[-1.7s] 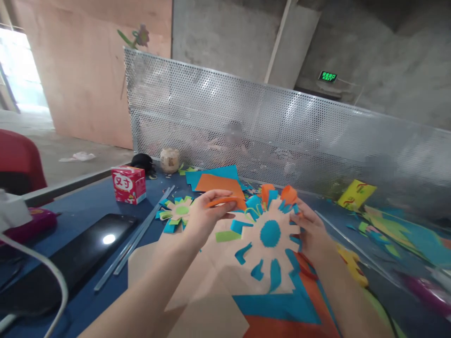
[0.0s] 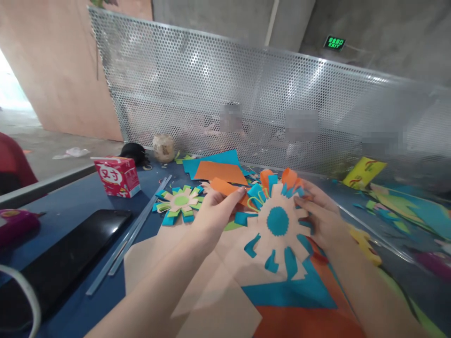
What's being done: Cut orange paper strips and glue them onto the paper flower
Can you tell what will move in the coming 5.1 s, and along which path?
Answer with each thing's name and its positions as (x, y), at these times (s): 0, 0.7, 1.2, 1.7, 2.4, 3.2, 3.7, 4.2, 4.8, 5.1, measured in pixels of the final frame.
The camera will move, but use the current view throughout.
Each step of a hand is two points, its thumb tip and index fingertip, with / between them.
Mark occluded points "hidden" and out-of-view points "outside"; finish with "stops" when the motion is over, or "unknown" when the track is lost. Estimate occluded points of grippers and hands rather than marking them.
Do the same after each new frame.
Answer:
beige, blue and orange paper flower: (277, 221) (274, 218) (272, 219) (273, 218) (287, 219) (295, 219) (269, 212) (264, 209) stops
orange paper strip: (227, 189) (229, 185) (226, 188) (227, 188) (234, 215) (244, 266) (219, 179) (221, 172) (232, 177) (238, 187)
left hand: (248, 187)/(250, 187) (261, 198)/(256, 194) (258, 204)/(253, 197) (263, 203)/(255, 200) (265, 221)/(276, 212) (271, 229)/(282, 212) (257, 201)/(242, 175) (242, 190)/(212, 158) (247, 196)/(231, 166) (254, 201)/(248, 185)
right hand: (293, 197)/(295, 180) (294, 195)/(297, 182) (292, 196)/(297, 182) (295, 196)/(299, 182) (324, 205)/(331, 177) (358, 220)/(343, 166) (283, 214)/(287, 203) (279, 209)/(279, 200) (280, 207)/(280, 196) (279, 208)/(280, 200)

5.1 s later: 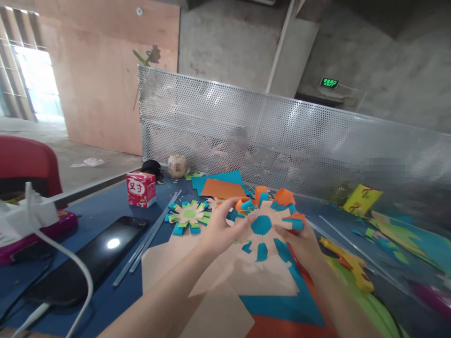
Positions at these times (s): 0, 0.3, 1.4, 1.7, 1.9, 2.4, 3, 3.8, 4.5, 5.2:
beige, blue and orange paper flower: (261, 225) (260, 226) (260, 226) (258, 227) (256, 228) (252, 226) (255, 219) (258, 223) (258, 222) (241, 197)
orange paper strip: (240, 204) (239, 207) (239, 207) (236, 209) (235, 209) (233, 209) (231, 209) (218, 239) (220, 235) (228, 226)
yellow hot glue gun: (350, 263) (350, 263) (350, 263) (350, 263) (350, 263) (350, 263) (350, 263) (350, 263) (350, 263) (337, 247)
left hand: (252, 216)/(249, 202) (253, 214)/(250, 209) (236, 197)/(238, 200) (235, 198)/(237, 199) (234, 199)/(234, 199) (228, 196)/(227, 201) (220, 189)/(238, 208) (243, 226)/(243, 221) (241, 210)/(241, 214) (233, 201)/(227, 203)
right hand: (274, 224)/(276, 218) (273, 225)/(275, 219) (274, 225)/(276, 215) (273, 227)/(273, 215) (271, 227)/(271, 216) (270, 223)/(271, 218) (278, 236)/(265, 232) (283, 234)/(278, 228) (283, 233)/(276, 228) (329, 249)/(343, 251)

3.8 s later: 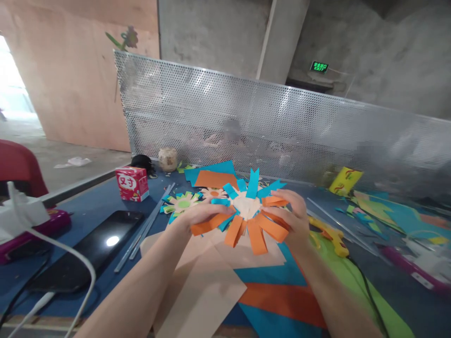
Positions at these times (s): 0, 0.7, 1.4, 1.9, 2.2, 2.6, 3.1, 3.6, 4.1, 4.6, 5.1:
beige, blue and orange paper flower: (247, 207) (246, 206) (231, 184) (226, 188) (229, 193) stops
orange paper strip: (210, 223) (212, 220) (220, 212) (222, 214) (224, 218) (225, 221) (224, 222) (223, 217) (224, 223) (224, 220) (222, 216)
yellow hot glue gun: (330, 235) (330, 235) (318, 222) (320, 196) (262, 189) (248, 196) (245, 198) (249, 197) (245, 198) (248, 197) (277, 190)
left hand: (233, 210)/(233, 206) (231, 196)/(231, 200) (224, 189)/(218, 191) (222, 193)/(218, 194) (225, 197)/(221, 199) (227, 198)/(221, 201) (225, 199)/(219, 202) (223, 198)/(219, 199) stops
right hand: (269, 214)/(264, 209) (269, 214)/(263, 209) (313, 226)/(324, 227) (312, 201)/(330, 204) (267, 202)/(280, 189) (258, 209)/(260, 199) (258, 212)/(256, 202) (262, 211)/(259, 201) (259, 211)/(257, 202) (266, 212)/(258, 200) (274, 202)/(288, 194)

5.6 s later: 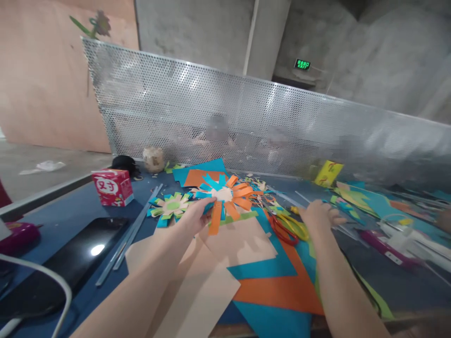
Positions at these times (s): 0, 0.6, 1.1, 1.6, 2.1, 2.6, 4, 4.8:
beige, blue and orange paper flower: (223, 194) (242, 206) (251, 215) (253, 236) (250, 228) (254, 228) (238, 222) (238, 219)
orange paper strip: (216, 217) (221, 213) (260, 169) (240, 195) (246, 196) (252, 201) (230, 195) (229, 195)
yellow hot glue gun: (298, 210) (311, 225) stops
left hand: (216, 200)/(213, 199) (222, 190)/(231, 203) (205, 181)/(210, 163) (223, 193)/(236, 182) (235, 200)/(238, 199) (237, 211)/(246, 212) (227, 189)/(232, 196) (229, 192)/(231, 190)
right hand: (297, 201)/(309, 192) (260, 208)/(253, 203) (262, 210)/(262, 205) (258, 224)/(255, 219) (259, 219)/(259, 215) (262, 218)/(264, 214) (257, 215)/(258, 218) (257, 214)/(258, 215)

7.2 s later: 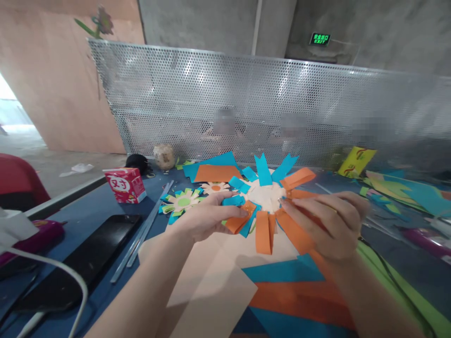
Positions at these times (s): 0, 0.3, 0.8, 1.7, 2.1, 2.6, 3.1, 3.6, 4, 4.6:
beige, blue and orange paper flower: (267, 197) (267, 197) (276, 181) (252, 210) (247, 227) stops
left hand: (248, 210)/(242, 194) (245, 208)/(241, 193) (232, 179)/(238, 173) (227, 176)/(229, 177) (234, 182)/(236, 182) (235, 185)/(235, 182) (231, 182)/(233, 185) (233, 184)/(234, 184) stops
right hand: (291, 204)/(283, 207) (293, 204)/(282, 207) (298, 191)/(299, 185) (273, 208)/(270, 204) (268, 220)/(264, 215) (266, 221)/(265, 215) (268, 221)/(262, 212) stops

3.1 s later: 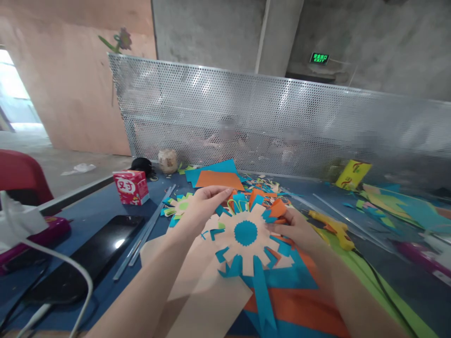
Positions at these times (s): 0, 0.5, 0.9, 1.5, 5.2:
beige, blue and orange paper flower: (246, 233) (245, 234) (246, 234) (246, 234) (231, 216)
right hand: (264, 227)/(260, 219) (264, 227)/(259, 218) (265, 227)/(259, 219) (263, 227)/(257, 217) (248, 211)/(245, 210)

